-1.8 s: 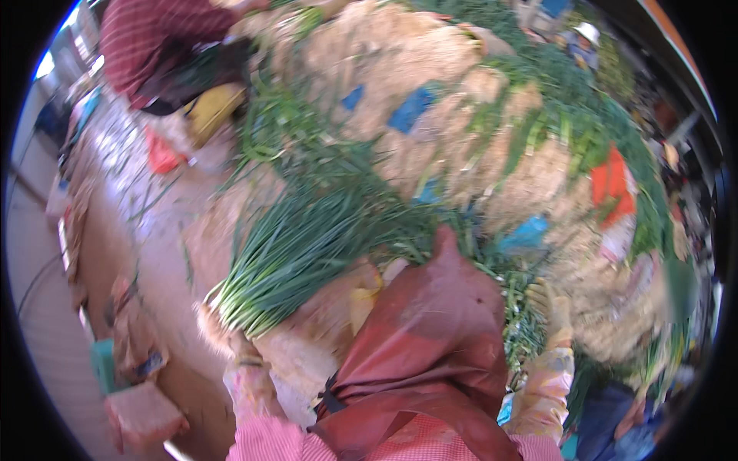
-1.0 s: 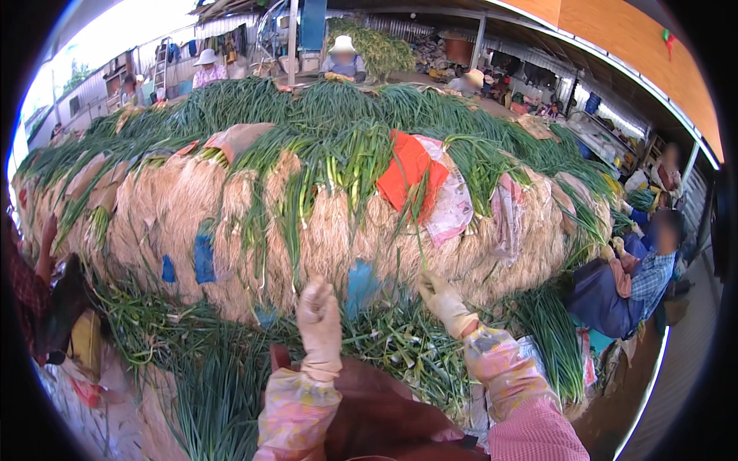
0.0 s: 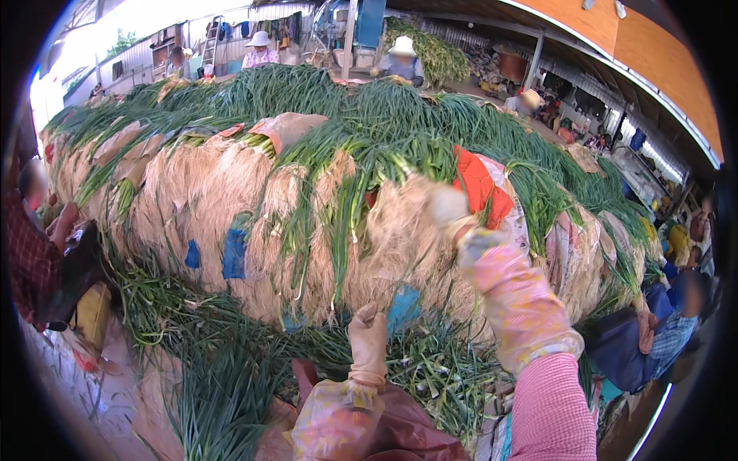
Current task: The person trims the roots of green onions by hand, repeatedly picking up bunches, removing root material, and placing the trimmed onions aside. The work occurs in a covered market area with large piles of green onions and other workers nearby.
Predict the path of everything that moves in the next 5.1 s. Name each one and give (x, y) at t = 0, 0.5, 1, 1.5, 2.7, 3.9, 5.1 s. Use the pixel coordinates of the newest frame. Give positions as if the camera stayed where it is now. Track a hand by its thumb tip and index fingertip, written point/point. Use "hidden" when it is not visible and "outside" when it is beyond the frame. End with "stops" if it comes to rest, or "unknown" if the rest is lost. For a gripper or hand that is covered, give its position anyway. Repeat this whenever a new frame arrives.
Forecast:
clump of untrimmed green onions: (409, 184) (420, 195) (425, 190) stops
clump of long-leaved green onions: (334, 171) (334, 171) (334, 171) (308, 168) (350, 203) (361, 216) (361, 216)
left hand: (380, 315)/(374, 306) (405, 329)/(400, 319) (441, 348)/(437, 339) (436, 348)/(431, 343) (402, 338)/(395, 336) (355, 336)/(357, 329) (350, 345)/(348, 338)
right hand: (430, 198)/(425, 185) (472, 243)/(469, 224) (336, 240)/(333, 204) (283, 210)/(293, 169) (399, 275)/(393, 261) (462, 407)/(466, 388) (379, 329)/(377, 314)

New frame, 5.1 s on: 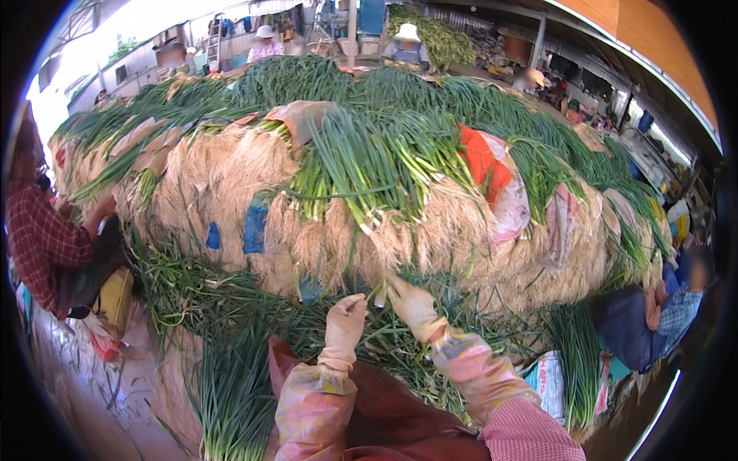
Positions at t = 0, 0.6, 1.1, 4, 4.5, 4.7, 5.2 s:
small bunch of green onions: hidden (342, 241) (349, 250) (337, 258) (343, 255) (337, 255) (347, 255)
left hand: (363, 303)/(362, 297) (346, 294)/(358, 290) (368, 307)/(369, 302) (357, 301)/(362, 298) (369, 303)/(368, 303) stops
right hand: (390, 289)/(388, 275) (372, 296)/(369, 289) (354, 262)/(354, 266) (366, 287)/(370, 284) (380, 297)/(388, 301) (412, 339)/(418, 336) (364, 285)/(367, 283)

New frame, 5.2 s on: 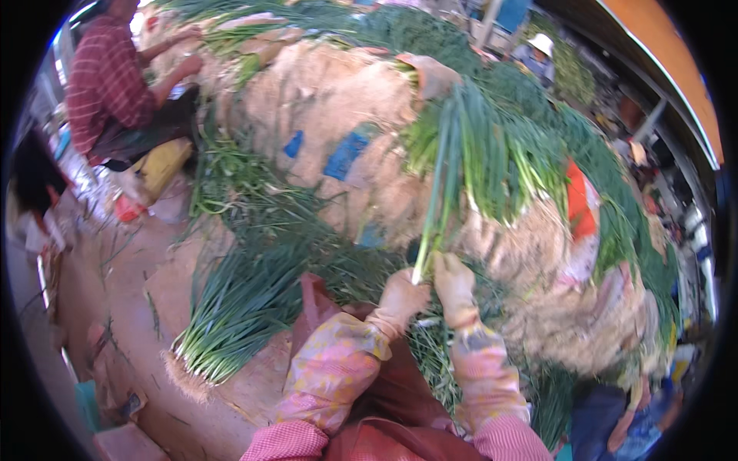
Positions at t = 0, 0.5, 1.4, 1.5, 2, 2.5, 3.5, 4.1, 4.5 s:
small bunch of green onions: (435, 225) (431, 215) (417, 209) (420, 208) (426, 209) (412, 201) (429, 225) (428, 231) (443, 222)
left hand: (431, 284)/(429, 282) (443, 276)/(444, 283) (417, 267)/(420, 273) (423, 260)/(429, 267) (447, 282)/(452, 248) (425, 262)/(435, 257) (427, 282)/(434, 282) (426, 288)/(422, 282) (422, 279)/(434, 284)
right hand: (438, 261)/(439, 260) (455, 272)/(456, 264) (439, 332)/(445, 328) (451, 325)/(456, 321) (464, 223)/(483, 205) (503, 205)/(513, 214) (490, 285)/(479, 283) (436, 255)/(434, 270) (448, 246)/(435, 249)

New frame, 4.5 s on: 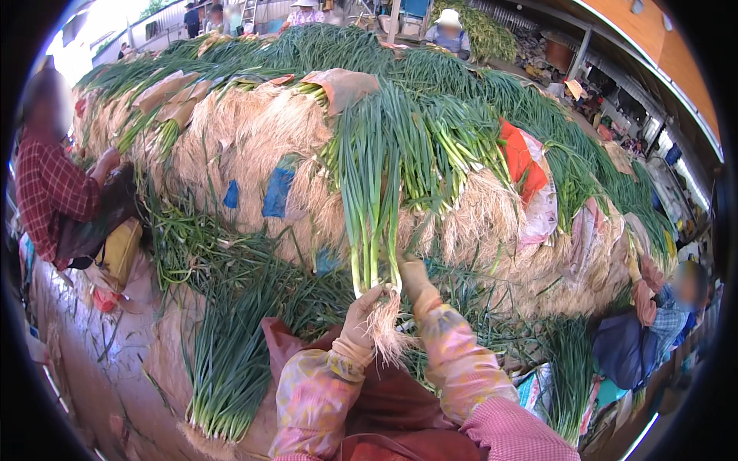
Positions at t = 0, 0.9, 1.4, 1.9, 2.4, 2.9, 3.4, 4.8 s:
small bunch of green onions: (371, 230) (361, 238) stops
left hand: (370, 291)/(383, 292) (379, 297)/(389, 303) (377, 298)/(384, 297) (371, 296)/(391, 294) (373, 293)/(390, 292) (379, 293)/(398, 297) (374, 290)/(392, 299) (375, 299)/(389, 288)
right hand: (389, 249)/(379, 256) (378, 265)/(388, 265) (409, 295)/(406, 300) (398, 291)/(401, 278) (444, 293)/(446, 289) (399, 310)/(407, 302) (529, 306)/(521, 302) (452, 358)/(458, 354)

